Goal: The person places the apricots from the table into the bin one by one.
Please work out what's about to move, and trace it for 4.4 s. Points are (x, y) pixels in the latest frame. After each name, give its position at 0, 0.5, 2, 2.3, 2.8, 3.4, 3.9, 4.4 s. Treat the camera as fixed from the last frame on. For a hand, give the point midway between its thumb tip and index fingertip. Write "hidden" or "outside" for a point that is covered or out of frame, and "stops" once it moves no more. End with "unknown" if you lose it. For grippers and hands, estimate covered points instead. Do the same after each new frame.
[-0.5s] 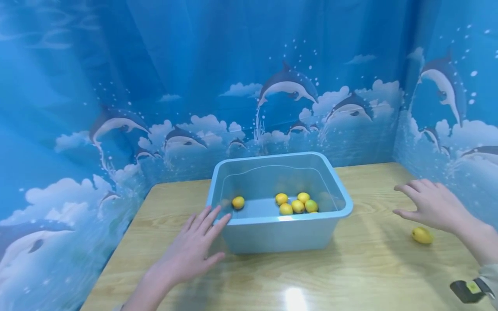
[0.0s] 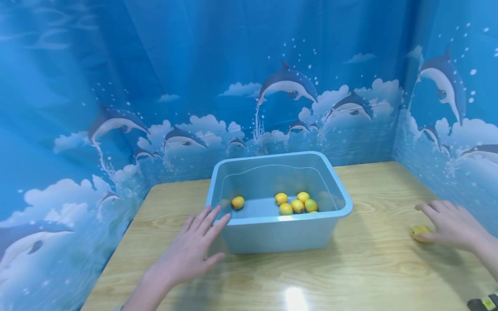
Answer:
yellow apricot: (422, 234) (422, 234) (404, 214) (397, 206) (381, 185) (363, 162) (345, 149) (329, 151)
right hand: (414, 223) (420, 236) (402, 217) (396, 209) (380, 189) (362, 165) (345, 152) (328, 155)

